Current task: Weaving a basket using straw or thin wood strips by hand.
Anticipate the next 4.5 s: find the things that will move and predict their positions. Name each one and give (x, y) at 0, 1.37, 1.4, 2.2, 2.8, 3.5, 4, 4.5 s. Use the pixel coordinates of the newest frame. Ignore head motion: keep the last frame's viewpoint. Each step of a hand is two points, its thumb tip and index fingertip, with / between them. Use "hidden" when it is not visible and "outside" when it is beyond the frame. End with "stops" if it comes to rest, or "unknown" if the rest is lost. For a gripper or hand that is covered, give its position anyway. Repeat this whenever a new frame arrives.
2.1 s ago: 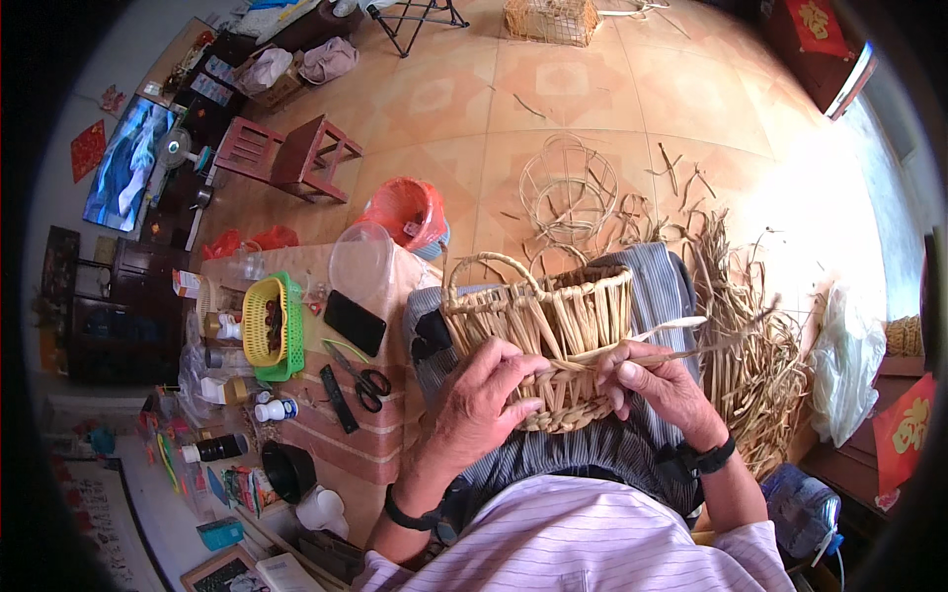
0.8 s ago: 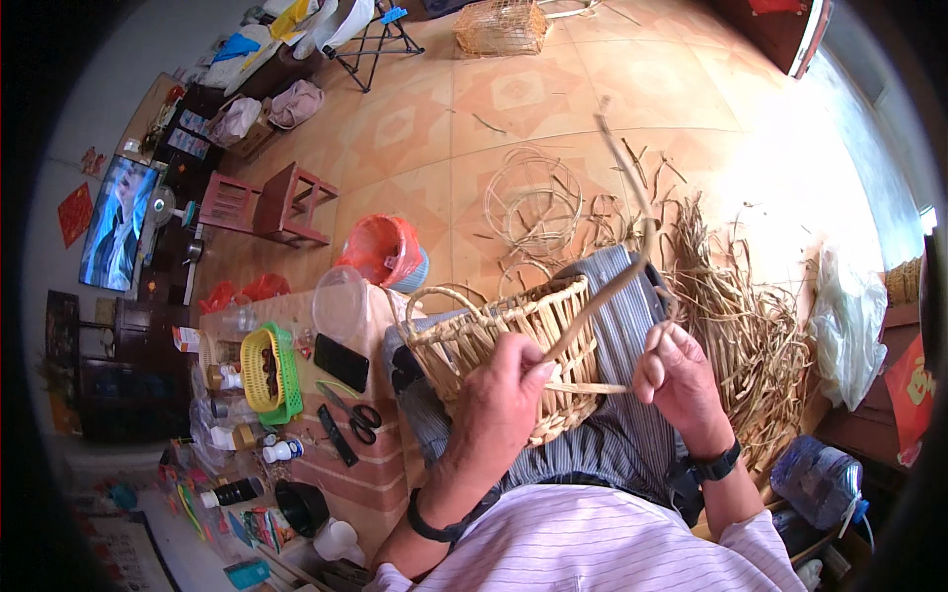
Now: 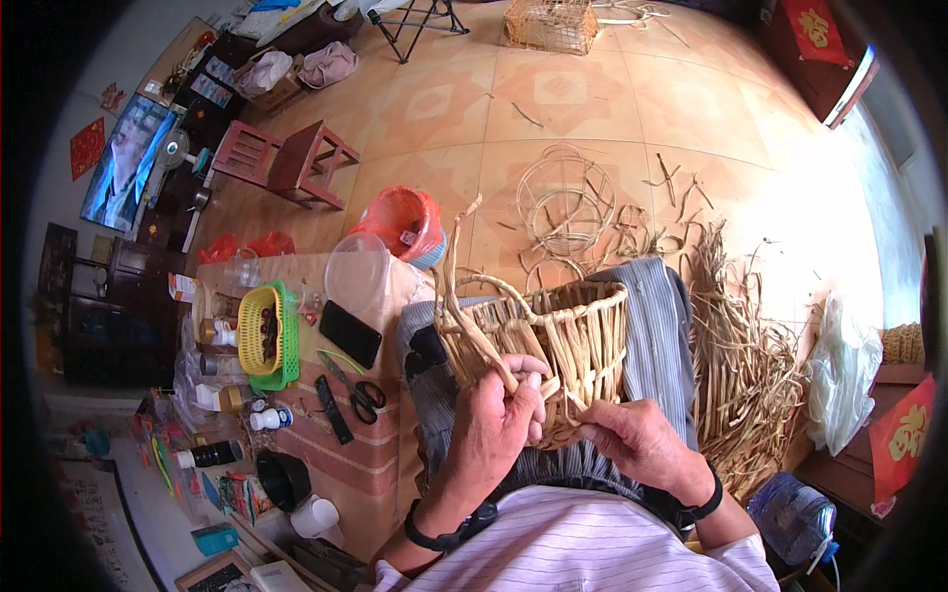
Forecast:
long straw strand: (462, 318) (480, 309) (480, 310) (517, 319) (528, 272) (543, 319) (486, 285) (544, 295)
short straw strand: (575, 406) hidden hidden hidden (610, 342) (572, 357) (573, 342) (597, 337)
left hand: (537, 379)/(543, 375) (560, 386)/(550, 396) (560, 386)/(550, 395) (552, 393)/(544, 407) (551, 341)/(537, 339) (531, 381)/(522, 367) (521, 380)/(503, 372) (529, 366)/(512, 361)
right hand: (585, 433)/(587, 430) (582, 373)/(581, 360) (582, 372)/(581, 358) (592, 401)/(590, 392) (668, 348)/(674, 347) (589, 376)/(593, 356) (620, 333)/(621, 331) (661, 319)/(666, 315)

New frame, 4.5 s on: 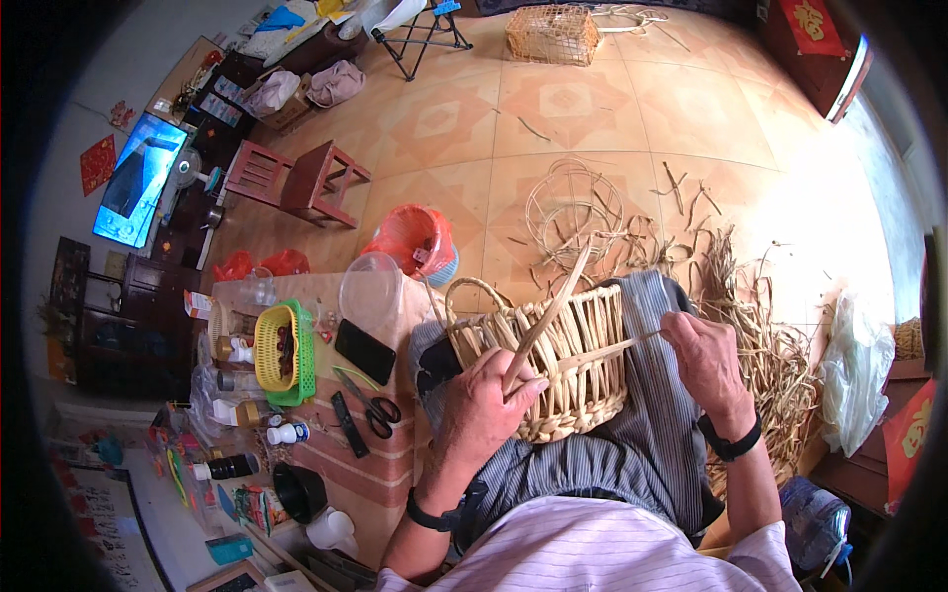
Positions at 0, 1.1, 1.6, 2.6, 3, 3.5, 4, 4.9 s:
woven straw basket with handles: (542, 360) (543, 361) (555, 351) (554, 368) (562, 368) (564, 364) (565, 366) (524, 371)
long straw strand: (551, 311) (423, 272) (609, 421) (648, 417) (640, 409) (632, 406) (647, 397) (629, 420)
short straw strand: (604, 351) (578, 363) (642, 369) stops
left hand: (538, 380)/(521, 376) (510, 303)/(523, 362) (565, 351)/(547, 334) (533, 411)/(521, 401) (552, 395)/(535, 375) (556, 403)/(534, 380) (473, 376)/(476, 367) (416, 345)/(419, 339)
right hand: (667, 331)/(672, 326) (609, 358)/(619, 350) (573, 421)/(571, 425) (631, 418)/(629, 431) (653, 403)/(645, 404) (717, 377)/(707, 401) (732, 376)/(722, 392) (705, 415)/(704, 420)

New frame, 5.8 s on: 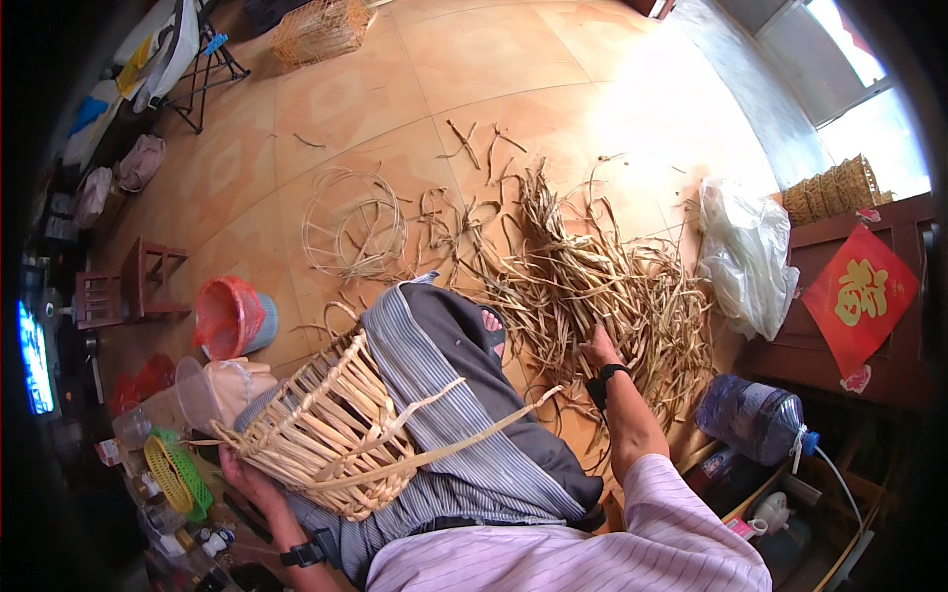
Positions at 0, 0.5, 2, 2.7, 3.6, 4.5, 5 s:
woven straw basket with handles: (323, 429) (343, 418) (328, 439) stops
long straw strand: (441, 451) (441, 451) (441, 451) (441, 451) (441, 451) (441, 451) (369, 513)
long straw strand: (587, 308) (572, 315) (441, 448) (486, 467) (442, 513) (376, 502) (381, 522)
left hand: (233, 449)/(233, 433) (232, 442)/(228, 429) (417, 524)/(410, 485) (404, 529)/(397, 529) (377, 535)/(368, 533) (369, 524)/(357, 509) (326, 485)/(309, 482)
right hand: (579, 344)/(590, 326) (575, 327)/(570, 335) (430, 493)/(410, 467) (639, 330)/(613, 340) (612, 364)/(622, 351) (411, 505)/(392, 486) (388, 529)/(370, 519)

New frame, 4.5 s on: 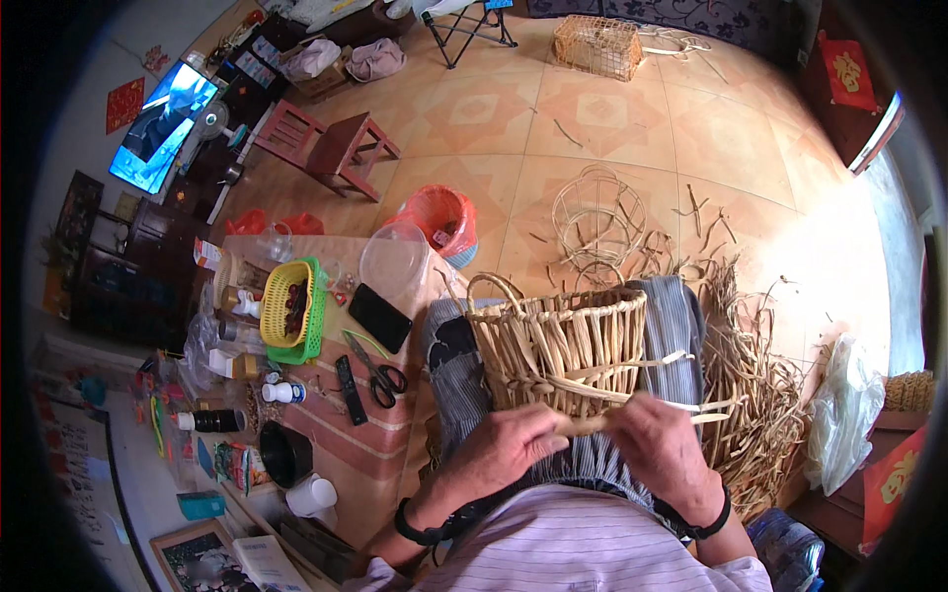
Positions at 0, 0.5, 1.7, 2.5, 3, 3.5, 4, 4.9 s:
long straw strand: (630, 400) (527, 444) (577, 439) (587, 418) (572, 425) stops
long straw strand: (585, 426) (595, 440) (681, 426) (680, 412) (675, 402) (685, 413) (683, 448) hidden
left hand: (566, 444)/(563, 425) (555, 389)/(541, 379) (553, 377)/(529, 329) (568, 370)/(553, 343) (558, 380)/(559, 350) (556, 378)/(558, 339) (553, 368)/(542, 335) (556, 373)/(548, 336)
right hand: (609, 443)/(611, 417) (590, 451)/(591, 432) (590, 393)/(584, 371) (573, 377)/(588, 362) (568, 391)/(580, 364) (598, 396)/(591, 379) (587, 373)/(593, 363) (581, 374)/(584, 370)

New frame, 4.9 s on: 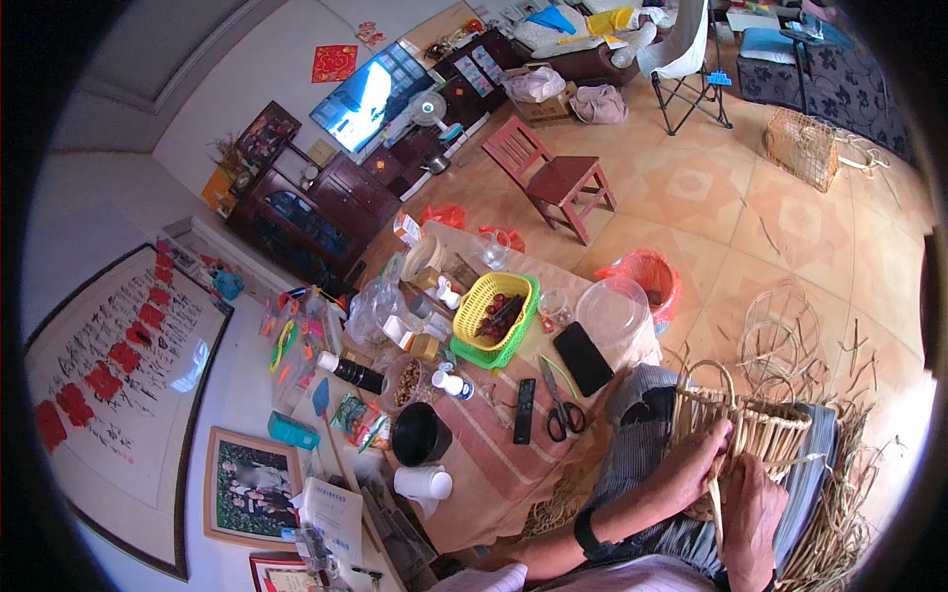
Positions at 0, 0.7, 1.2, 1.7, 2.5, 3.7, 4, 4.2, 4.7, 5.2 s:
long straw strand: (717, 512) (717, 513) (715, 516) (713, 517) (711, 514) (678, 511) (687, 521) (694, 523) (697, 521) (679, 519)
long straw strand: hidden hidden (772, 554) (774, 556) (775, 560) hidden hidden hidden hidden (787, 528)
left hand: (719, 463)/(729, 428) (723, 456)/(723, 439) (719, 457)/(726, 436) (714, 459)/(726, 436) (716, 463)/(725, 436) (709, 465)/(716, 458) (709, 470)/(718, 458) (711, 476)/(719, 460) (709, 474)/(715, 462) (703, 480)/(713, 464)
right hand: (738, 470)/(743, 467) (739, 464)/(750, 460) (740, 461)/(746, 461) (739, 463)/(747, 462) (727, 476)/(738, 468) (736, 478)/(728, 470) (736, 475)/(725, 472) (737, 473)/(726, 470) (723, 481)/(725, 472) (732, 493)/(737, 479)

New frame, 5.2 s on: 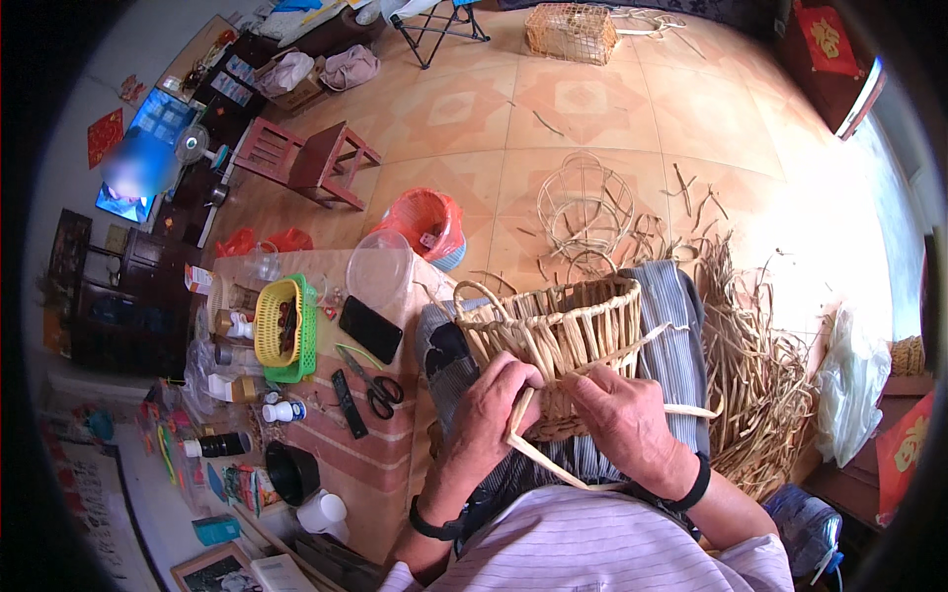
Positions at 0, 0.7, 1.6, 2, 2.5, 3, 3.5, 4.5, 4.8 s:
long straw strand: (530, 451) (553, 450) (651, 430) (665, 424) (670, 432) (665, 359) (583, 419) (590, 411) hidden
short straw strand: (649, 336) (674, 299) (647, 329) (648, 332) (661, 326) (477, 305) (500, 300) hidden hidden
long straw strand: (674, 410) (631, 351) (636, 348) (637, 349) (653, 351) (591, 291) (599, 316) stops
left hand: (535, 401)/(536, 382) (535, 398)/(534, 378) (538, 395)/(528, 375) (533, 374)/(526, 364) (597, 374)/(591, 357) (544, 386)/(534, 368) (552, 378)/(536, 363) (551, 367)/(537, 353) (566, 361)/(536, 343)
right hand: (580, 399)/(575, 385) (633, 369)/(625, 351) (604, 393)/(599, 382) (603, 395)/(599, 395) (606, 407)/(597, 400) (637, 373)/(620, 377) (613, 431)/(617, 456) (609, 408)/(605, 453) (580, 372)/(597, 402)

